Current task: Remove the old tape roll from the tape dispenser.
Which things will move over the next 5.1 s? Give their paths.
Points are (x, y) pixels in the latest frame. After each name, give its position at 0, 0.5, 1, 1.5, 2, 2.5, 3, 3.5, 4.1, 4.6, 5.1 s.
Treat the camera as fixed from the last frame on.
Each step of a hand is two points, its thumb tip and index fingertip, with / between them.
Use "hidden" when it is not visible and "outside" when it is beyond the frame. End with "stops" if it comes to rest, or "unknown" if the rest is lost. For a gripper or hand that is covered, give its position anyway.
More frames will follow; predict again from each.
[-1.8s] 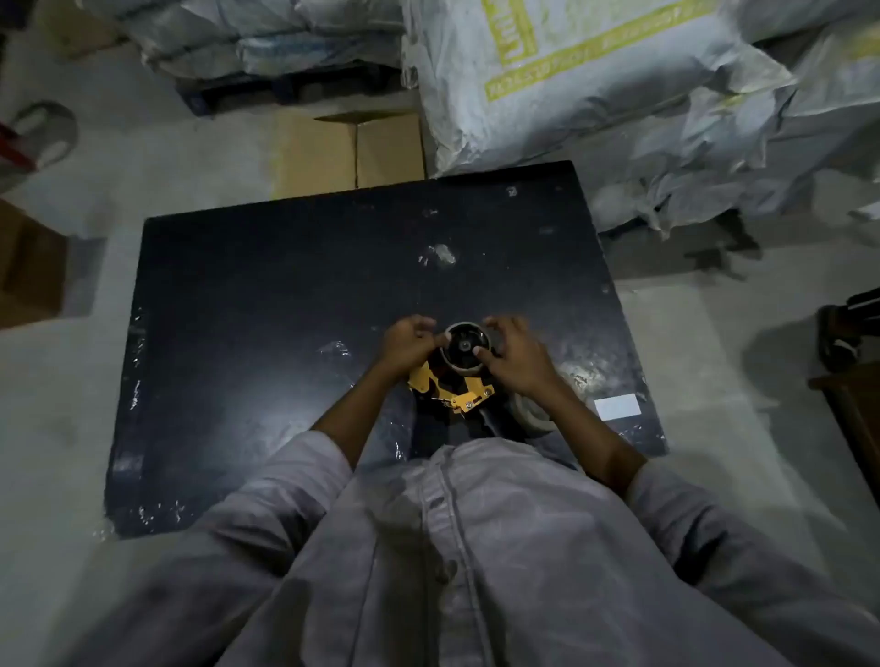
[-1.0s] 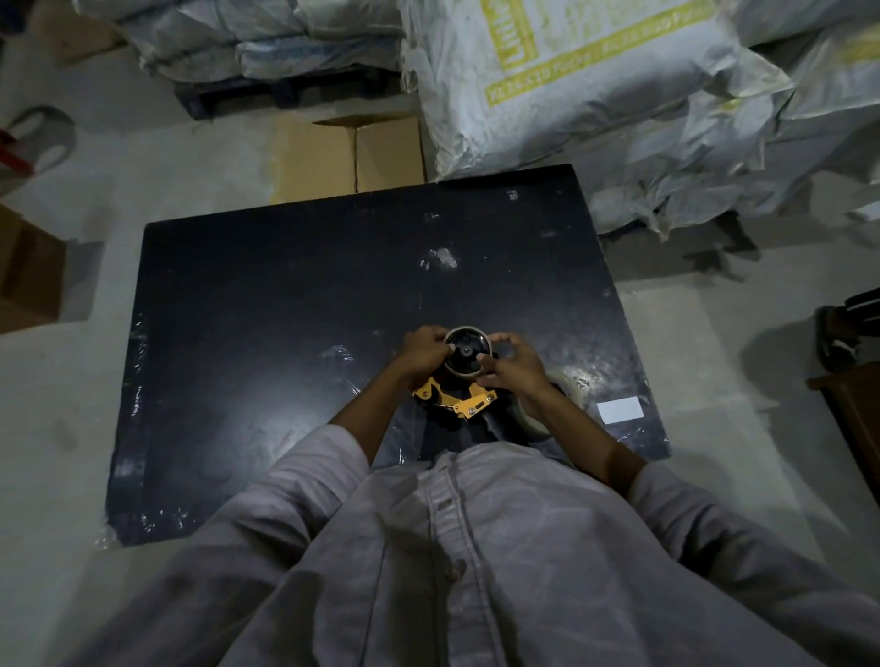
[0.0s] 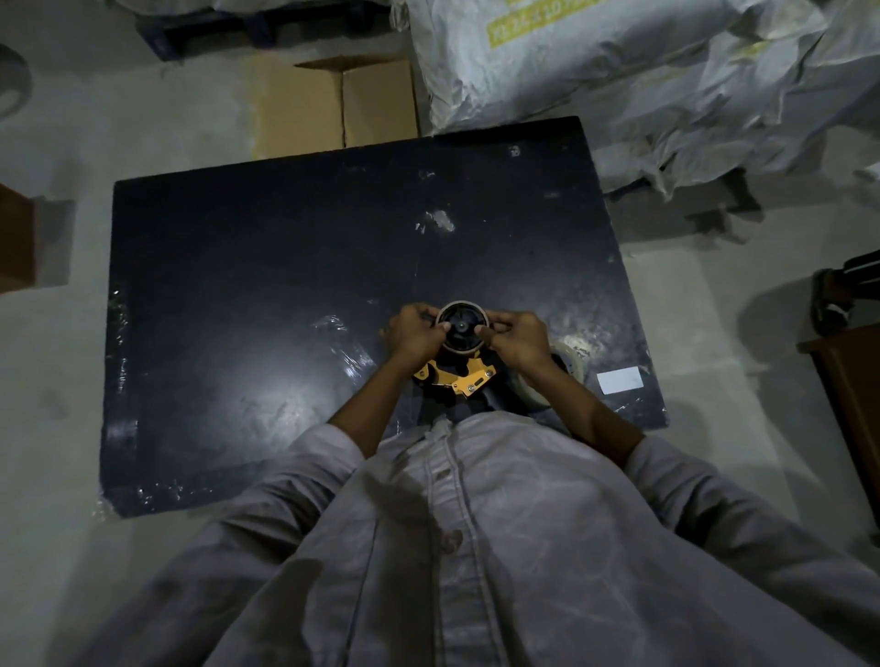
left hand: (451, 322)/(443, 318) (445, 322)/(439, 319) (455, 316)/(446, 317) (456, 318)/(440, 329) (459, 316)/(441, 331) (459, 323)/(442, 331) (450, 376)/(438, 322) (445, 373)/(443, 330) (409, 334)/(393, 299) (417, 336)/(395, 305) (420, 337)/(401, 311)
right hand: (478, 327)/(484, 311) (478, 326)/(483, 315) (464, 321)/(475, 325) (465, 322)/(485, 338) (464, 320)/(482, 331) (462, 319)/(484, 323) (439, 359)/(456, 288) (457, 356)/(464, 301) (453, 366)/(441, 291) (458, 366)/(448, 302) (460, 369)/(447, 304)

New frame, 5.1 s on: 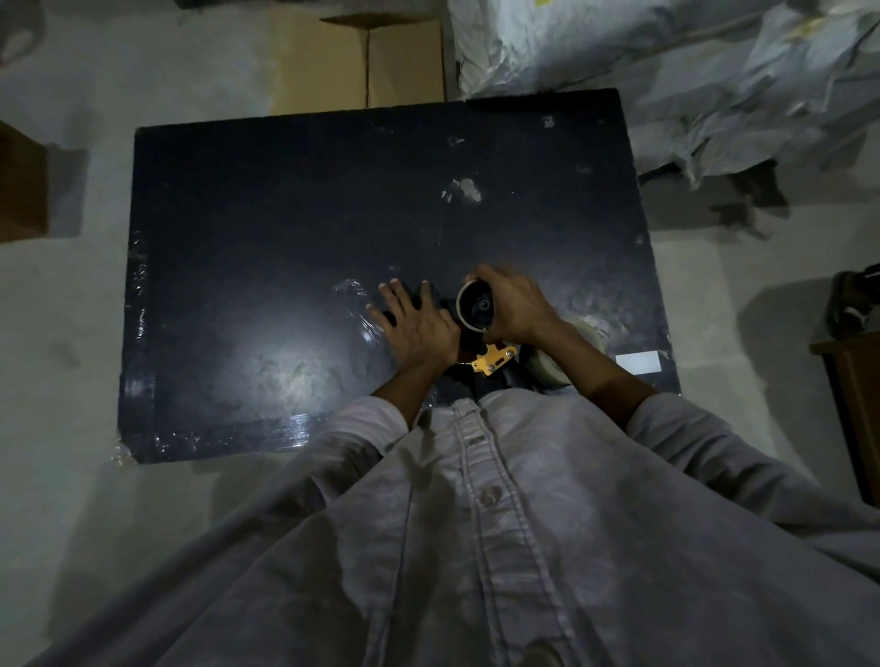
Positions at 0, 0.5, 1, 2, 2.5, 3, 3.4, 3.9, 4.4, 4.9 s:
empty cardboard tape core: (478, 305) (477, 305) (483, 302) (487, 297) (484, 301) (483, 305) (514, 310) (552, 265) (553, 285) (561, 285)
left hand: (440, 307)/(421, 280) (439, 308)/(424, 285) (445, 305)/(430, 292) (447, 304)/(432, 286) (446, 306)/(429, 285) (443, 306)/(432, 289) (444, 302)/(436, 295) (442, 301)/(434, 296) (441, 298)/(434, 294) (454, 282)/(444, 268)
right hand: (479, 341)/(471, 275) (480, 340)/(471, 273) (484, 338)/(478, 271) (475, 324)/(489, 271) (476, 329)/(485, 272) (478, 331)/(482, 269) (505, 332)/(504, 286) (524, 284)/(562, 235) (521, 301)/(563, 249) (555, 305)/(581, 288)

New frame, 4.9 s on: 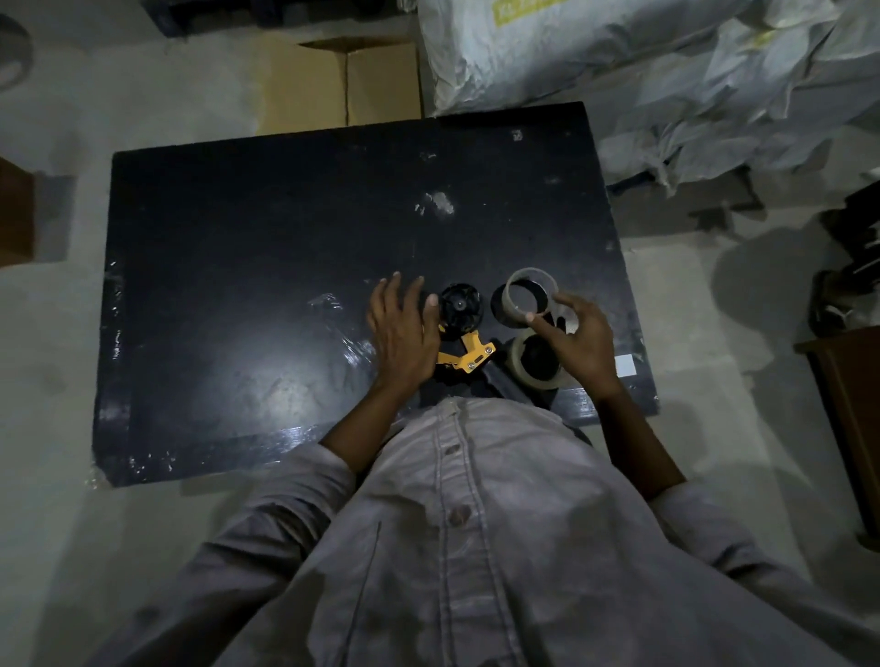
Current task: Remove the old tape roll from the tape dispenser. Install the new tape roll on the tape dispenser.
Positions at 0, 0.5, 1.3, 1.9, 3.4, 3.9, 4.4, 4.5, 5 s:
full clear tape roll: (540, 358) (537, 357) (485, 289) (472, 288) (462, 299) stops
left hand: (426, 292)/(418, 279) (444, 313)/(457, 298) (464, 270)/(455, 231) (440, 292)/(438, 272) (438, 282)/(431, 277) (438, 285)/(432, 282) (443, 282)/(437, 279) (441, 283)/(435, 280) (437, 296)/(446, 272)
right hand: (526, 312)/(552, 295) (534, 399)/(526, 319) (497, 318)/(496, 238) (458, 327)/(469, 234) (452, 343)/(473, 260) (448, 342)/(472, 262) (445, 345)/(469, 265) (443, 342)/(468, 264) (454, 339)/(469, 258)

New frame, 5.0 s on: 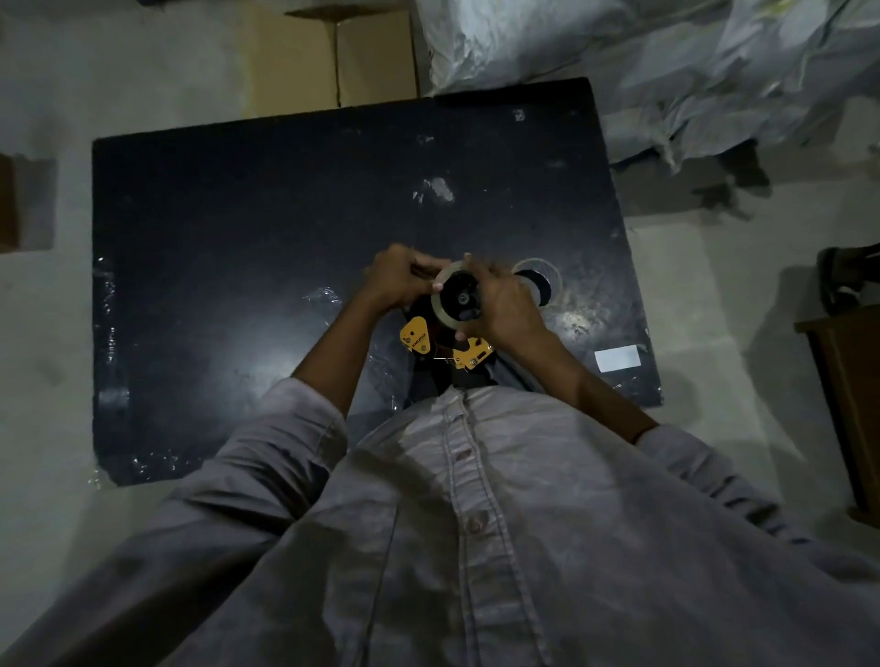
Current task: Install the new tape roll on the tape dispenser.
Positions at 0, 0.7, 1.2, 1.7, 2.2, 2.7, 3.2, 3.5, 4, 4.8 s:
left hand: (438, 289)/(446, 264) (440, 286)/(444, 264) (430, 254)/(426, 244) (423, 248)/(405, 238) (404, 260)/(403, 257) (398, 292)/(397, 286) (397, 290)/(395, 293) (406, 294)/(403, 281) (417, 302)/(425, 280) (401, 287)/(422, 267)
right hand: (456, 335)/(470, 249) (456, 332)/(467, 248) (450, 293)/(470, 235) (492, 241)/(487, 239) (465, 236)/(469, 236) (433, 273)/(456, 268) (440, 258)/(439, 244) (448, 333)/(446, 249) (445, 328)/(446, 254) (441, 328)/(446, 249)

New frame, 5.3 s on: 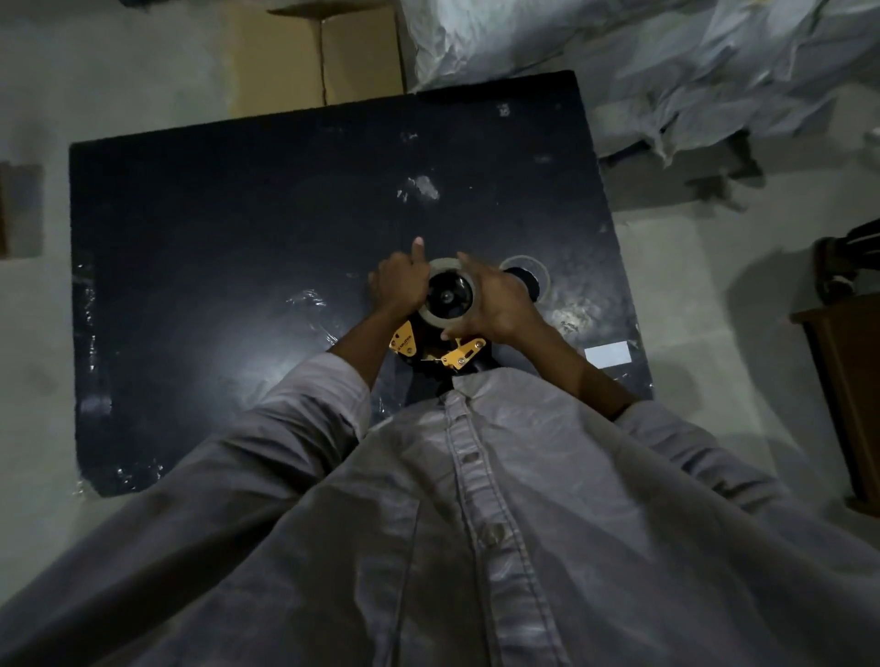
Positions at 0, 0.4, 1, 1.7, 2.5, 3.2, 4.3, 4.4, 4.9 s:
full clear tape roll: (448, 293) (445, 289) (447, 292) (447, 307) (445, 310) (447, 312) (450, 318) (450, 318) (444, 313)
left hand: (416, 233)/(419, 276) (411, 231)/(416, 277) (408, 235)/(415, 278) (404, 260)/(411, 304) (407, 257)/(422, 291) (405, 265)/(422, 289) (408, 271)/(414, 291) (409, 273)/(408, 286) (406, 261)/(398, 277)
right hand: (442, 334)/(463, 250) (436, 325)/(458, 250) (435, 334)/(453, 251) (445, 321)/(454, 281) (472, 255)/(464, 281) (474, 261)/(467, 279) (476, 270)/(471, 288) (476, 269)/(471, 286) (470, 264)/(477, 272)

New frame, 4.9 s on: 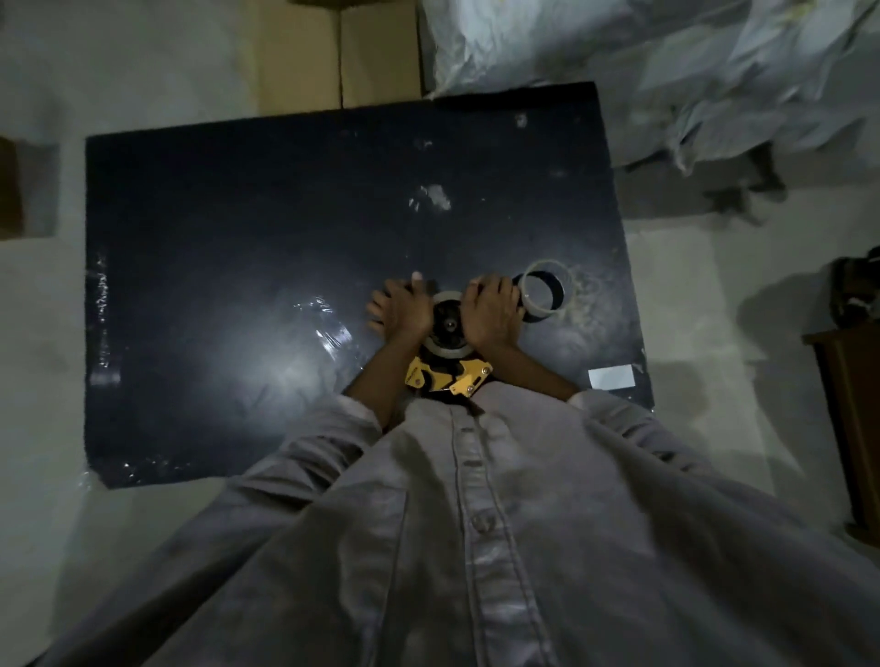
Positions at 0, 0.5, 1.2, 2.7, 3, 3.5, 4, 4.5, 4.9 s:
left hand: (414, 271)/(405, 285) (412, 343)/(409, 316) (446, 348)/(421, 324) (428, 315)/(426, 313) (431, 319)/(426, 322) (430, 318)/(426, 322) (430, 319)/(426, 317) (429, 327)/(426, 317) (437, 335)/(433, 274)
right hand: (478, 277)/(484, 284) (476, 277)/(487, 281) (480, 274)/(489, 280) (496, 322)/(491, 326) (489, 345)/(479, 341) (465, 355)/(483, 327) (474, 317)/(472, 308) (429, 322)/(426, 292) (446, 317)/(452, 284)

